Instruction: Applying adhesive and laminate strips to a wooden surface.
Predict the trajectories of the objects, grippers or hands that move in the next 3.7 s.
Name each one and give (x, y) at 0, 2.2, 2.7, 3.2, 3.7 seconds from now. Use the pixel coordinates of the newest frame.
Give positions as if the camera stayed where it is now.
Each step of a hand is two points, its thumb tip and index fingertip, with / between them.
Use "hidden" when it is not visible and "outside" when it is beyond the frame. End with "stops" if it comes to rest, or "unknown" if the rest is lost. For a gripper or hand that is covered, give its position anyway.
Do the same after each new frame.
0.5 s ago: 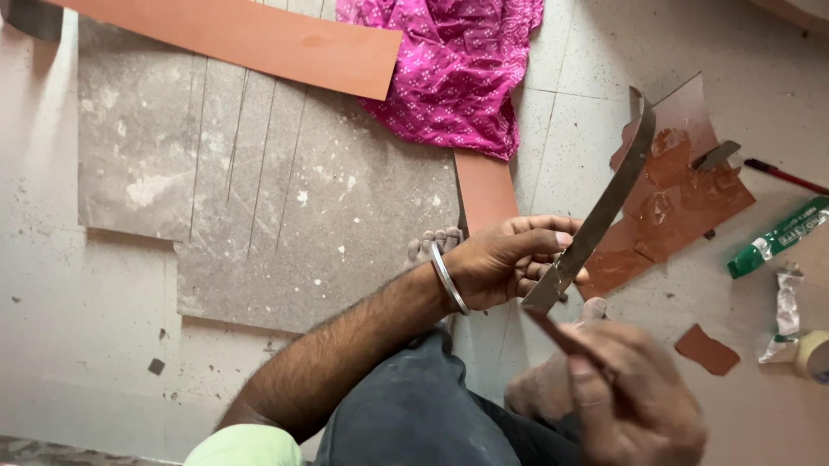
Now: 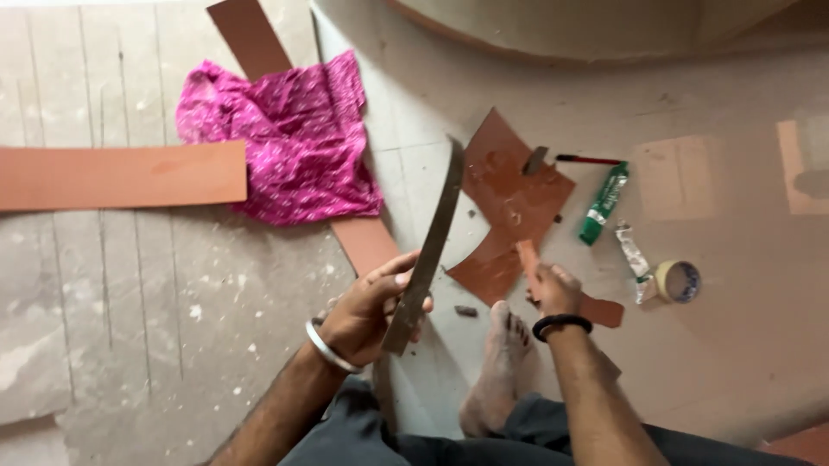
long dark laminate strip: (431, 246) outside outside hidden outside
roll of masking tape: (677, 281) hidden (397, 111) (314, 121) (232, 186)
left hand: (404, 276)/(433, 253) outside outside unknown
right hand: (539, 262)/(537, 268) (632, 184)/(620, 161) (449, 128)/(424, 128) (343, 148)/(343, 131) (252, 219)/(273, 194)

